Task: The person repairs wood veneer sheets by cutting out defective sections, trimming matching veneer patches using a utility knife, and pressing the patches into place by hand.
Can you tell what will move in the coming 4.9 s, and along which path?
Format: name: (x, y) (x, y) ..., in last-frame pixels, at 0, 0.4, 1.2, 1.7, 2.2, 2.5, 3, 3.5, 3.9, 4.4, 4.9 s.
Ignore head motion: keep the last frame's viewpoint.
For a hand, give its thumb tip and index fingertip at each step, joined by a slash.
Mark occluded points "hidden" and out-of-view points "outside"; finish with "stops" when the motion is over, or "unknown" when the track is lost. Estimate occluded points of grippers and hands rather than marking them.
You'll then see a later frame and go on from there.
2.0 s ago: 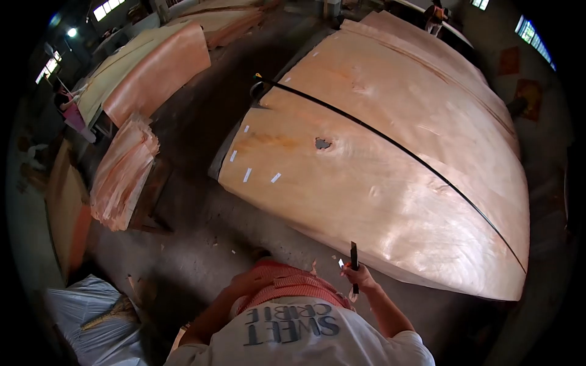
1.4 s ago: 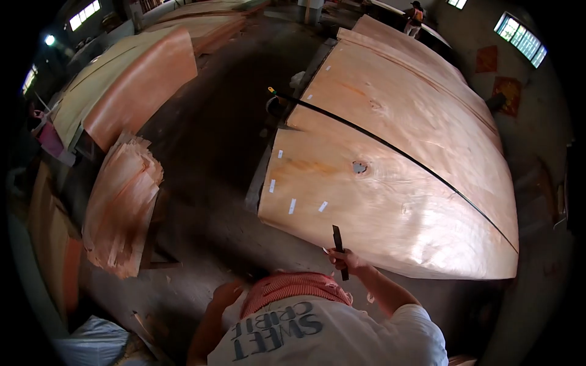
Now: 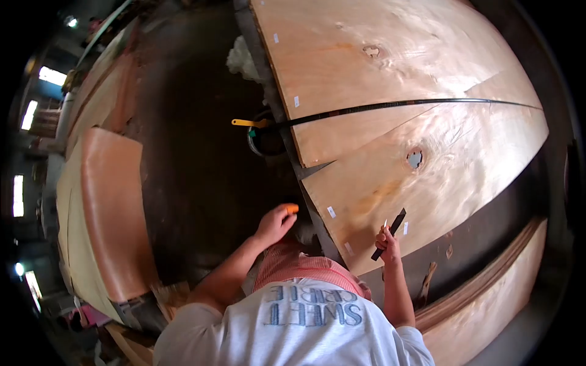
black utility knife: (389, 234) (350, 256) (314, 178) (290, 121) (290, 108) (295, 69) (294, 71) (291, 71) (309, 105) (289, 139) (287, 143)
small white tape piece: (385, 224) (349, 248) (314, 167) (290, 118) (286, 104) (287, 70) (285, 71) stops
left hand: (296, 218)/(295, 211) (299, 161)/(301, 146) (267, 77)/(266, 69) (273, 76)/(279, 63) (251, 89)/(258, 75) (270, 81)/(277, 66) (272, 84)/(281, 69) (276, 85)/(284, 68) (270, 84)/(282, 72) (249, 125)/(244, 132) (253, 122)/(245, 128)
right hand: (387, 227)/(383, 229) (350, 250)/(347, 246) (317, 172)/(315, 169) (290, 118)/(287, 118) (285, 104)/(285, 105) (287, 72)/(290, 72) (289, 74)/(294, 76) (288, 75)/(295, 76) (302, 102)/(303, 107) (281, 137)/(282, 138) (280, 141)/(280, 142)

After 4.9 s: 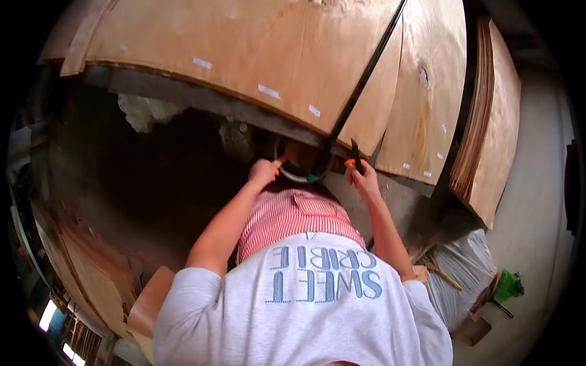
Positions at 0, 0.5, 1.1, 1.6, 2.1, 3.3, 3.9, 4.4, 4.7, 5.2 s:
black utility knife: (357, 160) (361, 161) (363, 161) (363, 166) (374, 192) (390, 303) (430, 274) (467, 259) (479, 246) (490, 194)
yellow-handled brush: (283, 158) (251, 110) (228, 95) (287, 162) (283, 158) hidden hidden hidden hidden hidden
rectangular veneer strip: hidden hidden hidden hidden hidden (394, 313) (440, 267) (479, 231) (493, 207) (483, 140)
left hand: (277, 163)/(275, 175) (236, 123)/(238, 137) (217, 103)/(220, 120) (276, 167)/(276, 178) (264, 167)/(262, 172) (314, 189)/(309, 185) (412, 217)/(411, 211) (479, 227)/(474, 226) (494, 203)/(491, 202) (482, 138)/(479, 138)
right hand: (350, 165)/(347, 164) (354, 167)/(352, 166) (357, 166)/(354, 166) (358, 175)/(355, 173) (367, 196)/(365, 195) (388, 300)/(387, 307) (430, 275)/(431, 273) (467, 255)/(467, 250) (484, 242)/(483, 240) (490, 189)/(488, 188)

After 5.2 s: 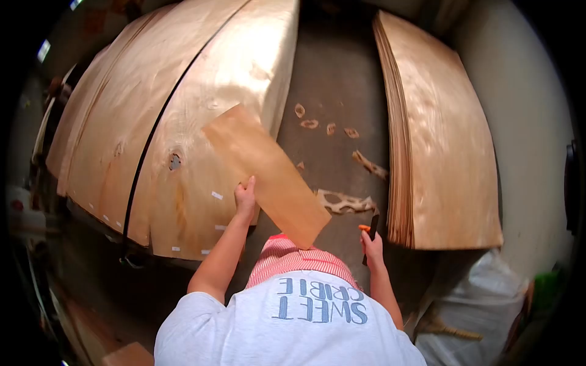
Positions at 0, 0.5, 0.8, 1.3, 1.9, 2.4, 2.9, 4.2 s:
black utility knife: (371, 238) (300, 141) (237, 121) (224, 119) (225, 117) (196, 129) (180, 140) (191, 164)
rectangular veneer strip: (267, 174) (178, 185) (115, 216) (135, 189) (176, 185) (181, 185) (177, 198) (173, 204)
large veneer sheet with knot hole: (220, 114) (220, 114) (220, 114) (211, 117) (210, 122) stops
left hand: (252, 175)/(255, 178) (154, 192)/(155, 193) (108, 223)/(108, 224) (142, 188)/(140, 189) (198, 177)/(181, 177) (183, 180)/(167, 184) (182, 179)/(167, 184) (171, 180)/(163, 190)
right hand: (363, 231)/(362, 230) (294, 147)/(290, 146) (237, 122)/(233, 122) (229, 117)/(224, 117) (223, 120)/(224, 120) (196, 134)/(197, 133) (180, 146)/(183, 144) (197, 152)/(187, 162)

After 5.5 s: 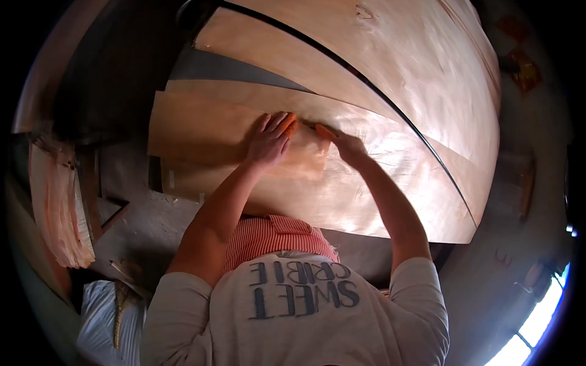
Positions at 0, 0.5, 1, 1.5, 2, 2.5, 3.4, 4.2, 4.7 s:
black utility knife: (319, 129) (322, 168) (345, 154) (339, 145) (338, 143) (333, 154) (352, 237) (492, 294) (503, 289)
rectangular veneer strip: (238, 133) (246, 142) (249, 140) (249, 140) (268, 146) (325, 65) hidden (431, 19) (431, 19)
left hand: (289, 139)/(295, 123) (291, 140)/(297, 123) (292, 139)/(299, 124) (289, 142)/(293, 119) (237, 128)/(233, 115) (329, 30)/(325, 21) (301, 175)/(310, 149) (292, 173)/(296, 148) (296, 170)/(299, 144)
right hand: (342, 142)/(322, 129) (320, 185)/(329, 173) (333, 148)/(332, 147) (325, 146)/(317, 145) (324, 145)/(316, 143) (331, 143)/(319, 143) (355, 226)/(346, 223) (503, 290)/(502, 287) (512, 288)/(514, 282)

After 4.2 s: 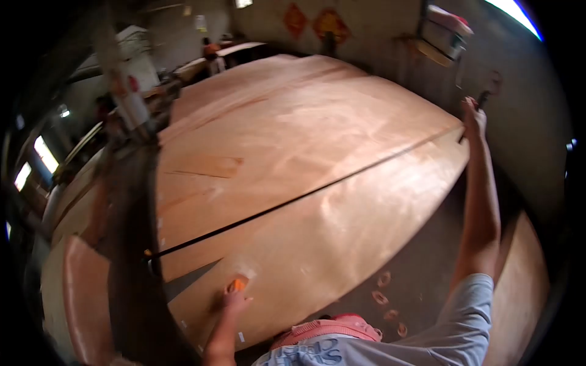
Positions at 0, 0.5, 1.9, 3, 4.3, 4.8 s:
black utility knife: (474, 115) (466, 94) (458, 102) (456, 144) (267, 283) (259, 272)
right hand: (467, 96)/(466, 97) (463, 78)/(456, 76) (459, 83)/(452, 78) (452, 133)/(455, 131) (258, 285)/(262, 289) (251, 275)/(255, 278)

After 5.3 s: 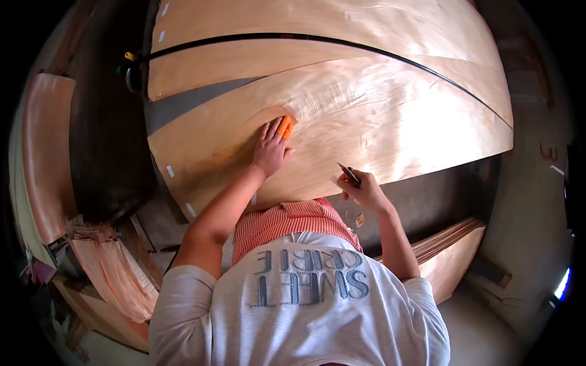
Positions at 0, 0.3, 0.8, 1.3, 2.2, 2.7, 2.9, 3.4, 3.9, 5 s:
black utility knife: (353, 178) (338, 184) (336, 186) (330, 181) (317, 139) (340, 134) (317, 130) (290, 117) (290, 119) (301, 153)
small white tape piece: hidden (325, 186) (319, 189) (314, 182) (300, 128) (297, 119) stops
small white tape piece: (344, 157) (344, 164) (345, 178) (350, 180) hidden hidden (306, 143) (267, 108) stops
left hand: (293, 150)/(288, 131) (294, 149)/(288, 131) (295, 149)/(292, 128) (292, 150)/(291, 131) (293, 139)/(296, 126) (292, 147)/(294, 127) (280, 148)/(274, 124) (275, 143)/(269, 124) (266, 133)/(268, 118) (275, 156)/(276, 147)
right hand: (340, 181)/(343, 185) (329, 189)/(331, 194) (326, 194)/(324, 197) (320, 185)/(317, 190) (305, 136)/(305, 140) (332, 144)/(332, 149) (307, 138)/(306, 140) (274, 118)/(279, 121) (276, 119)/(281, 124) (290, 150)/(291, 155)

